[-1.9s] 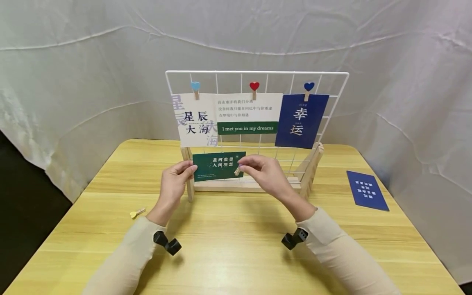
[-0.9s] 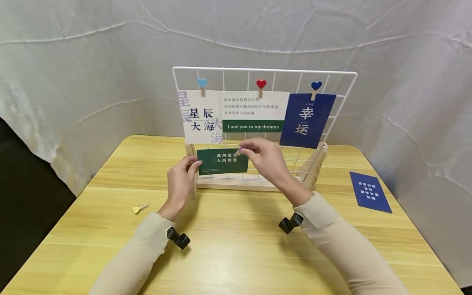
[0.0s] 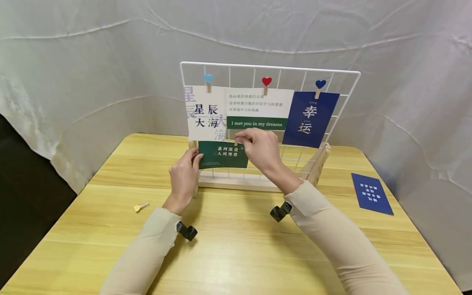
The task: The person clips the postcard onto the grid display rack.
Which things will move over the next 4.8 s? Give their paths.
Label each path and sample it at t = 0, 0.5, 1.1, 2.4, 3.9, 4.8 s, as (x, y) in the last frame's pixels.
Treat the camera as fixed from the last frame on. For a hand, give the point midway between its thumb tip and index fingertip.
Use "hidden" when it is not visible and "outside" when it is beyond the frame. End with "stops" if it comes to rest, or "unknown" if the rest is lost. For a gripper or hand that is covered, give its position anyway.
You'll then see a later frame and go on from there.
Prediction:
left hand: (202, 151) (202, 152) (202, 153) (209, 157) (197, 185) (162, 190)
right hand: (238, 136) (235, 135) (231, 136) (250, 150) (313, 165) (344, 169)

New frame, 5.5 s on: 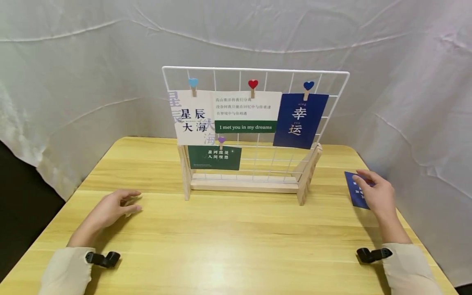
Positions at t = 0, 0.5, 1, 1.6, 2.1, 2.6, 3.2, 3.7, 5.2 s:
yellow heart clothespin: (132, 213) (132, 213) (135, 212) (135, 209) (136, 207) (137, 206) (139, 201) (142, 195) (158, 185)
left hand: (144, 200) (140, 204) (137, 210) (137, 208) (138, 208) (140, 207) (142, 200) (142, 195) (157, 182)
right hand: (357, 173) (357, 184) (371, 187) (374, 195) (371, 200) (368, 199) (365, 191) (371, 180) (366, 167)

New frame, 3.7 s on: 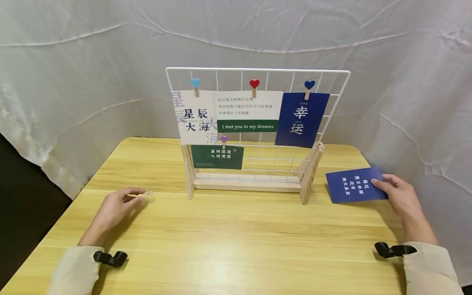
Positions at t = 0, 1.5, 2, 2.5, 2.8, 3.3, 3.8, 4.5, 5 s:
blue postcard with four lines of white text: (356, 185) (350, 180) (350, 181) (331, 180) (319, 180) (304, 174) (283, 170) (271, 165) (264, 164)
yellow heart clothespin: (146, 193) (162, 183) (172, 175) (187, 168) (195, 162) (206, 154) (220, 151) (233, 147) (241, 144)
left hand: (146, 194) (161, 181) (171, 172) (185, 166) (193, 159) (203, 151) (218, 146) (231, 143) (240, 141)
right hand: (374, 179) (369, 166) (364, 162) (346, 162) (332, 161) (315, 156) (295, 154) (282, 151) (279, 150)

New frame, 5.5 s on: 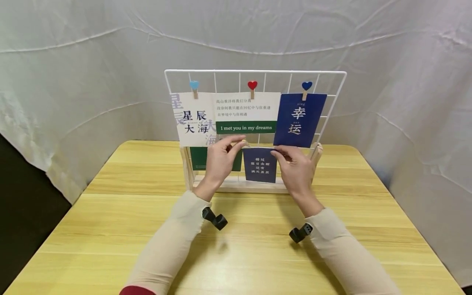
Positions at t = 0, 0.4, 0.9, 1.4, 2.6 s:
yellow heart clothespin: (246, 144) (250, 144) (254, 145) (255, 145) hidden
left hand: (247, 140) (251, 140) (256, 140) (257, 141) unknown

